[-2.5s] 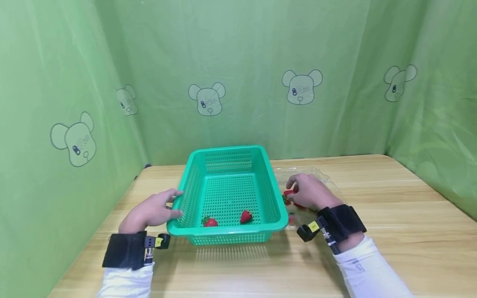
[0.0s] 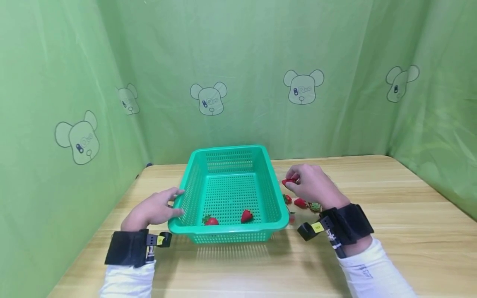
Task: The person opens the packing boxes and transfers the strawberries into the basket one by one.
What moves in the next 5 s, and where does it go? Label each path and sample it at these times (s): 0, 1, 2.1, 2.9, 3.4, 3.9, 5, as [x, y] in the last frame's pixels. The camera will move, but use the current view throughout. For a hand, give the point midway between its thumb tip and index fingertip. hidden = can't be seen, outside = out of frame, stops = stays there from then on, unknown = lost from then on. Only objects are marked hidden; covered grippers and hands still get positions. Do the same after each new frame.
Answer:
red strawberry: [289, 181] [281, 180] [272, 184] [267, 186] [248, 222] stops
right hand: [296, 183] [290, 181] [279, 186] [275, 188] [278, 185] [295, 178] [310, 199]

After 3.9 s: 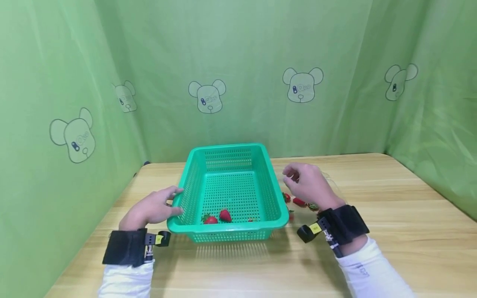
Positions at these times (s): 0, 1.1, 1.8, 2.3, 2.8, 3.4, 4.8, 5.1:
red strawberry with leafy stem: [300, 202] [299, 199] [299, 200] [297, 196] [297, 192] [296, 187] [292, 181] [290, 181]
right hand: [294, 177] [309, 198] [309, 200] [307, 197] [307, 193] [306, 188] [302, 182] [301, 182]

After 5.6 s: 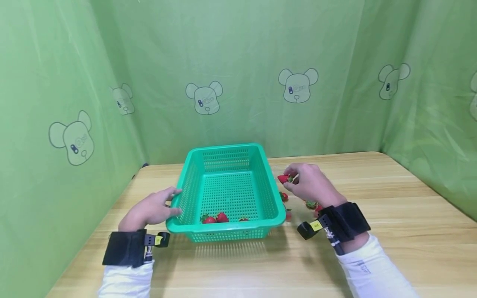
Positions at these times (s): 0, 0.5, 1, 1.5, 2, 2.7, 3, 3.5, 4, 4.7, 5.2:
red strawberry with leafy stem: [285, 179] [282, 178] [278, 180] [273, 182] [267, 185] [250, 215] stops
right hand: [295, 181] [292, 180] [288, 181] [283, 184] [278, 186] [271, 190] [280, 183] [294, 179] [302, 181] [316, 189] [318, 201]

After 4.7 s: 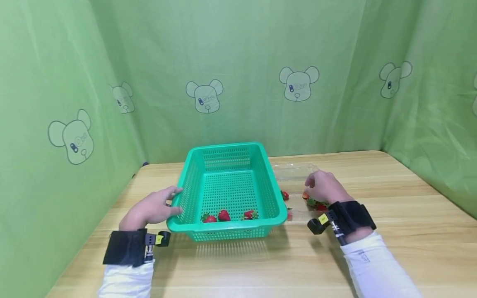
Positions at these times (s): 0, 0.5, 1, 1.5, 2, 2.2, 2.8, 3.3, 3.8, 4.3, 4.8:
red strawberry with pale top: [312, 202] [311, 203] [311, 202] [308, 195] [305, 188] [303, 185] [301, 181] [300, 180] [299, 179] [296, 179] [294, 179]
right hand: [317, 188] [319, 200] [318, 201] unknown

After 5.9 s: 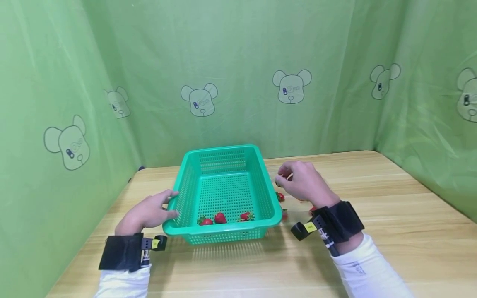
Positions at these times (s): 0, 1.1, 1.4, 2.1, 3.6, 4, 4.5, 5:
red strawberry with pale top: [282, 179] [274, 181] [272, 183] [256, 217] stops
right hand: [288, 178] [279, 182] [277, 183] [272, 183] [288, 191] [288, 197] [293, 200] unknown

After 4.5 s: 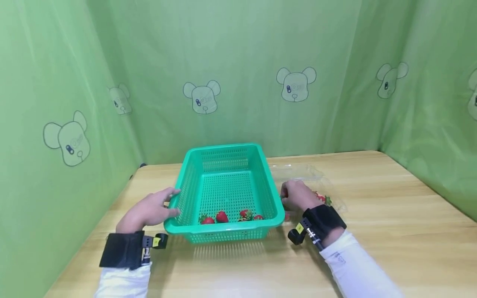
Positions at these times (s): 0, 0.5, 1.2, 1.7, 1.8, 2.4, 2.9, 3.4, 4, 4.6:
dark red strawberry: [285, 195] [284, 190] [284, 182] [285, 179] [285, 179] [283, 177] [282, 175] [280, 174] [277, 175] [271, 176]

